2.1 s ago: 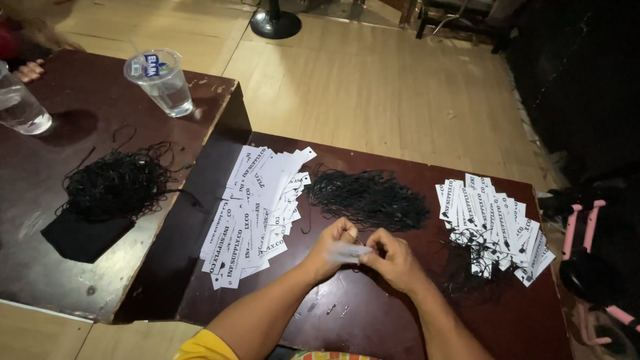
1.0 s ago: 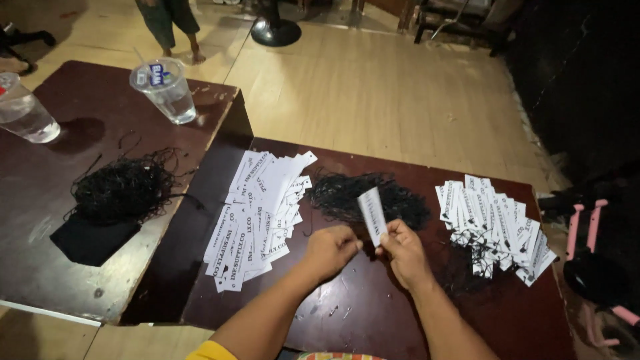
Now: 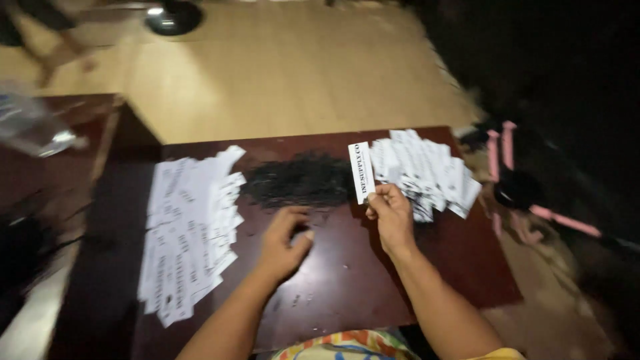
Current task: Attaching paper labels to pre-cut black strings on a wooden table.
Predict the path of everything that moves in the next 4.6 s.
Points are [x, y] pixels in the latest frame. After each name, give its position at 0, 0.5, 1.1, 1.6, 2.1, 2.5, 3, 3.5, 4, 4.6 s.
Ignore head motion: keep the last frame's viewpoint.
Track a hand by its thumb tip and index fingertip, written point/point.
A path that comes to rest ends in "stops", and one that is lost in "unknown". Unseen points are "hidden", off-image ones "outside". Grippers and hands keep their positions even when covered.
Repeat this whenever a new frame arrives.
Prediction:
white printed paper label: [361, 173] [477, 183] [466, 194] stops
thin black string: [369, 213] [459, 218] [450, 218] hidden hidden hidden hidden hidden hidden hidden
left hand: [313, 233]/[310, 223] [304, 226]/[303, 220] [303, 225]/[303, 220] [295, 218]/[296, 215] [304, 225]/[304, 219] stops
right hand: [370, 195]/[372, 193] [475, 207]/[484, 202] [456, 211]/[460, 206] [421, 197]/[421, 190] [346, 198]/[345, 191] [349, 197]/[350, 191] [343, 200]/[346, 198] [345, 202]/[347, 200] stops

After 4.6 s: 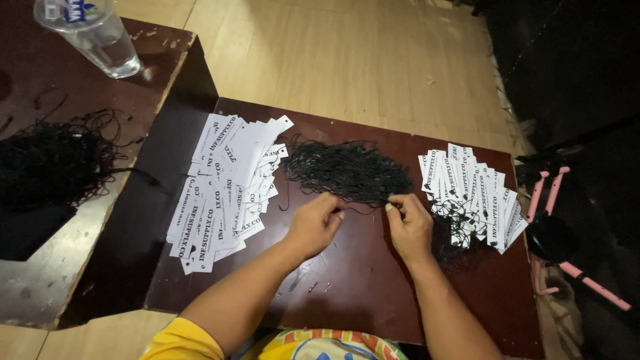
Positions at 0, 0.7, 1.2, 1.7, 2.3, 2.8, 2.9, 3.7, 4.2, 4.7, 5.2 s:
white printed paper label: hidden hidden hidden hidden hidden hidden hidden hidden hidden [220, 154] [298, 182]
thin black string: [368, 210] [370, 208] [371, 207] [372, 195] [369, 204] [361, 210] [357, 216] [342, 226] [322, 221] [324, 222] [332, 216]
left hand: [342, 215]/[344, 210] [366, 221]/[373, 204] [353, 203]/[351, 202] [330, 181]/[325, 183] [342, 192]/[343, 187] [352, 209]/[358, 198] [357, 218]/[363, 204] [312, 185]/[310, 181] [254, 168]/[239, 166] [220, 154]/[219, 144] [287, 194]/[296, 173]
right hand: [390, 205]/[390, 202] [373, 212]/[370, 208] [396, 207]/[392, 201] [418, 202]/[416, 196] [405, 209]/[389, 212] [365, 221]/[366, 210] [359, 224]/[359, 214] [348, 223]/[348, 228] [326, 217]/[326, 221] [328, 217]/[328, 220] [335, 210]/[334, 215]

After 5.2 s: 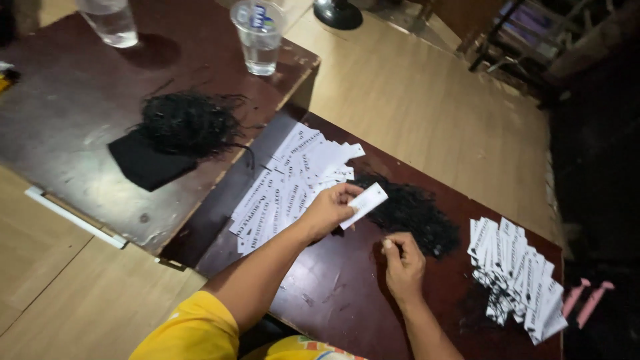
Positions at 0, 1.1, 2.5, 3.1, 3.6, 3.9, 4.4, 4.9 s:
white printed paper label: [364, 205] [368, 254] [357, 258] [397, 221] [413, 227] [405, 228] [412, 228] [433, 228]
thin black string: [384, 245] [385, 245] [375, 247] [383, 241] [394, 252] [391, 250] [394, 257] [420, 264]
left hand: [351, 212]/[363, 196] [382, 243]/[386, 233] [375, 235]/[373, 240] [376, 217]/[373, 218] [387, 244]/[380, 243] [383, 234]/[378, 237] [381, 243]/[373, 244] [390, 261]/[380, 257]
right hand: [390, 241]/[386, 246] [391, 238]/[389, 240] [378, 250]/[382, 237] [395, 244]/[395, 246] [411, 248]/[410, 250] [407, 249]/[406, 252] [412, 250]/[410, 253] [431, 252]/[429, 249]

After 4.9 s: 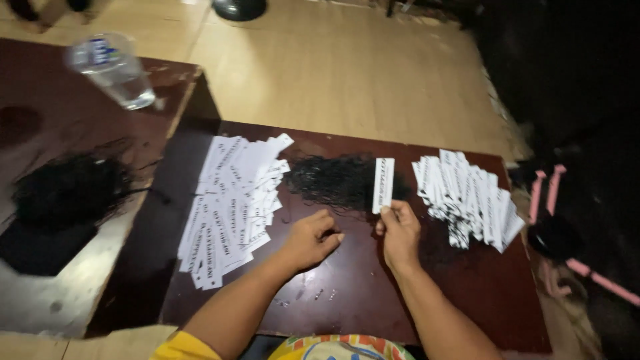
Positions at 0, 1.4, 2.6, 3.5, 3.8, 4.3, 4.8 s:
white printed paper label: [383, 185] [486, 214] stops
thin black string: hidden hidden [392, 213] [381, 218] [381, 213] [361, 209] [359, 210]
left hand: [344, 235]/[334, 235] [342, 231]/[342, 224] [360, 225]/[363, 212] [368, 223]/[364, 223] [352, 208]/[349, 209] [327, 189]/[324, 192] [352, 218]/[362, 210]
right hand: [384, 209]/[382, 207] [408, 228]/[409, 223] [399, 215]/[403, 215] [397, 220]/[395, 219] [411, 216]/[409, 213] [390, 223]/[386, 220] [357, 211]/[349, 196]

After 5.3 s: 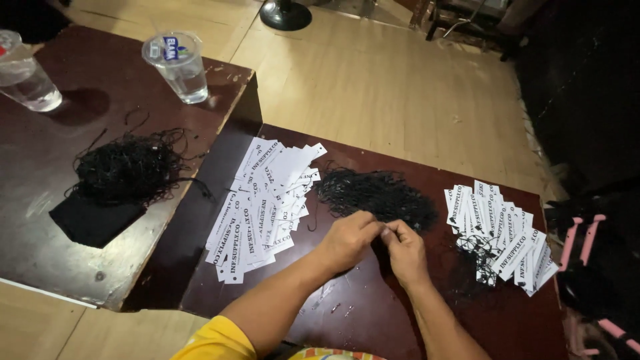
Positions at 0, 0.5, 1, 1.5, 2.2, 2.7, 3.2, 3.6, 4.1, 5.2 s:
white printed paper label: hidden hidden hidden hidden [293, 162] [298, 188] [341, 226] [367, 234] [356, 250] [358, 250]
thin black string: [383, 228] [380, 229] [373, 231] [367, 242] [362, 247] [365, 246] [365, 244] [373, 236] [375, 236] [368, 242]
left hand: [377, 228]/[380, 230] [374, 226]/[378, 224] [374, 233]/[378, 220] [347, 203]/[344, 195] [288, 173]/[283, 179] [292, 175]/[288, 160] [341, 204]/[344, 199] [373, 236]/[371, 228] [369, 232]/[376, 227] [367, 234]/[367, 235]
right hand: [385, 231]/[379, 231] [388, 231]/[383, 238] [377, 234]/[373, 230] [371, 237]/[369, 242] [365, 243]/[366, 248] [367, 242]/[366, 248] [367, 241]/[366, 245] [377, 235]/[373, 241] [379, 234]/[376, 237] [371, 241]/[371, 245]

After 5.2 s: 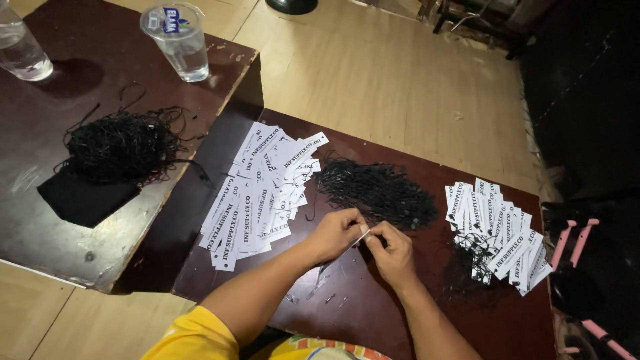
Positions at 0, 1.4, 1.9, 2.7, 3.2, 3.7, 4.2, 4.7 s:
white printed paper label: [355, 242] [373, 208] [381, 202] [413, 192] [478, 210] [549, 252] [540, 274] [540, 274]
thin black string: [366, 235] [366, 228] [365, 221] [386, 226] [456, 252] [515, 285] hidden hidden
left hand: [365, 227]/[365, 228] [359, 216]/[358, 211] [351, 206]/[349, 210] [361, 223]/[356, 226] [379, 248]/[380, 245] [364, 224]/[366, 222] [361, 217]/[364, 213] [364, 222]/[367, 216]
right hand: [368, 234]/[369, 239] [378, 227]/[378, 229] [384, 222]/[384, 227] [411, 216]/[407, 217] [469, 236]/[473, 238] [536, 277]/[537, 279] [506, 262]/[512, 257] [417, 243]/[422, 241]

